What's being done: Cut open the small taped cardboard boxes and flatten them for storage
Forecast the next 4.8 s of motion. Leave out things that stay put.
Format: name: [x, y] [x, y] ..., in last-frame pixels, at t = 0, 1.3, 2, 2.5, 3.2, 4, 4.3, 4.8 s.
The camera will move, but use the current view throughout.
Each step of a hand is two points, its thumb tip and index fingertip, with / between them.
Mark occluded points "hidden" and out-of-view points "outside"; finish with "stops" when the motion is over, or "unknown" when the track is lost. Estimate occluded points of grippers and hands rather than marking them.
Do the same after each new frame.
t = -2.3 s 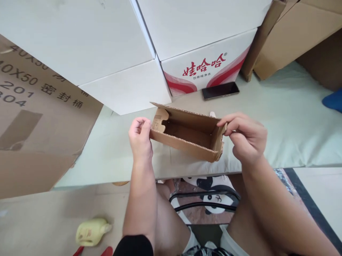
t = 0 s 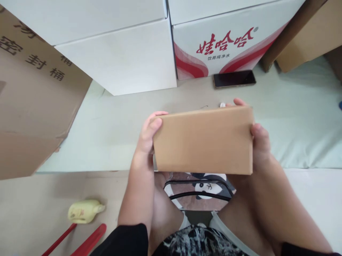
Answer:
small taped cardboard box: [203, 140] [198, 132] [198, 129] [200, 130] [199, 129] [197, 129] stops
white utility knife: [222, 105] hidden hidden [247, 97] [278, 117] [271, 125] [263, 139] [245, 143]
left hand: [161, 117]/[167, 117] [155, 112]/[162, 119] [177, 133]/[177, 127] [177, 133]/[180, 127] [188, 148]/[193, 134] [197, 162]/[200, 138] [199, 164]/[202, 141] [200, 164]/[202, 143]
right hand: [248, 126]/[233, 102] [224, 130]/[223, 111] [231, 115]/[232, 111] [239, 111]/[239, 105] [232, 125]/[252, 121] [228, 131]/[240, 127] [239, 137]/[237, 132] [222, 141]/[215, 141]

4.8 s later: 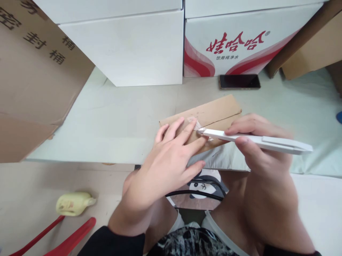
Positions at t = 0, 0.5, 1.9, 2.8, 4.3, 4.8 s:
white utility knife: [255, 141] [252, 141] [250, 141] [252, 136] [268, 136] hidden
left hand: [202, 161]/[206, 140] [202, 161]/[206, 139] [202, 161]/[206, 139] [203, 159]/[207, 139] [200, 158]/[205, 138] [194, 151]/[198, 132]
right hand: [231, 137]/[223, 137] [226, 136]/[222, 138] [222, 138]/[218, 138] [225, 130]/[220, 135] [235, 126]/[233, 134] unknown

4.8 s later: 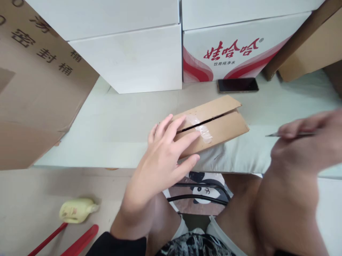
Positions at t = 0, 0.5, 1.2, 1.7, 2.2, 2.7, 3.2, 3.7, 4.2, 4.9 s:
small taped cardboard box: [203, 128] [199, 130] [197, 124] [187, 136] [201, 150] [209, 157] [209, 163] [201, 151] [191, 117] [198, 121]
left hand: [195, 154]/[198, 136] [180, 151]/[178, 122] [175, 139]/[164, 111] [148, 130]/[159, 122] [169, 140]/[177, 120] [171, 146]/[181, 138] [169, 163]/[184, 152] unknown

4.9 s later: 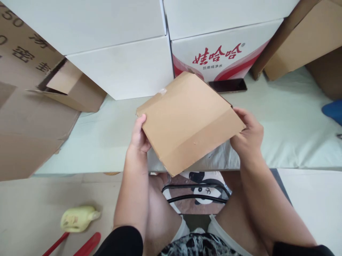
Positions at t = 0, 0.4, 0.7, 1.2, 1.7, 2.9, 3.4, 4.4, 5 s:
small taped cardboard box: [189, 122] [181, 108] [193, 109] [194, 114] [193, 112] hidden hidden hidden outside
flattened brown cardboard box: [300, 41] [300, 41] [300, 41] [300, 41] [300, 41] [300, 41] [300, 41] [326, 13] [326, 10]
left hand: [145, 113]/[156, 114] [135, 110]/[148, 107] [152, 111]/[159, 109] [147, 112]/[158, 111] [148, 111]/[158, 109] [167, 115]/[157, 111] [289, 97]/[293, 88] [275, 77]/[265, 72] [280, 81]/[277, 81]
right hand: [226, 122]/[228, 111] [224, 125]/[224, 126] [192, 142]/[189, 140] unknown

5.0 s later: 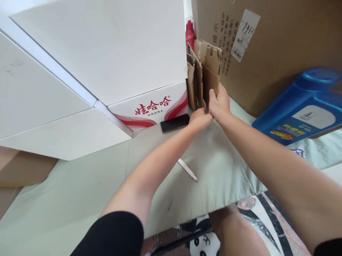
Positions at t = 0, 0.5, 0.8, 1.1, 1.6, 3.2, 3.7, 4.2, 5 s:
small taped cardboard box: [212, 75] [204, 84] [198, 113] stops
small taped cardboard box: [26, 167] [26, 167] [26, 167] [26, 167] [26, 167] [124, 205] [118, 197] [124, 206] [136, 176]
flattened brown cardboard box: [199, 82] [186, 107] stops
left hand: [212, 117]/[212, 116] [158, 192]/[158, 199] [145, 184]/[146, 190] [120, 198]/[123, 200] [47, 218]/[42, 226] [31, 214]/[49, 200] [29, 213]/[68, 206] [67, 204]/[61, 209] [67, 203]/[58, 193]
right hand: [211, 90]/[210, 80] [203, 108]/[207, 101] [209, 137]/[210, 121] [205, 180]/[199, 164] [71, 218]/[53, 218] [123, 234]/[121, 246] [140, 212]/[135, 232] [134, 223]/[133, 236] [139, 185]/[138, 168]

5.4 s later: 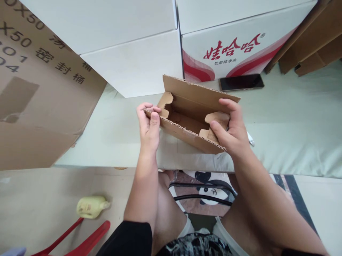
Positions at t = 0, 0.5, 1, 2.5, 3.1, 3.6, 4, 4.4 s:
small taped cardboard box: [192, 117] [188, 123] [190, 123] [194, 123] [208, 128] [203, 129] [210, 128] [214, 129]
left hand: [153, 113]/[151, 107] [169, 115]/[154, 103] [167, 111]/[158, 104] [156, 110]/[166, 114] unknown

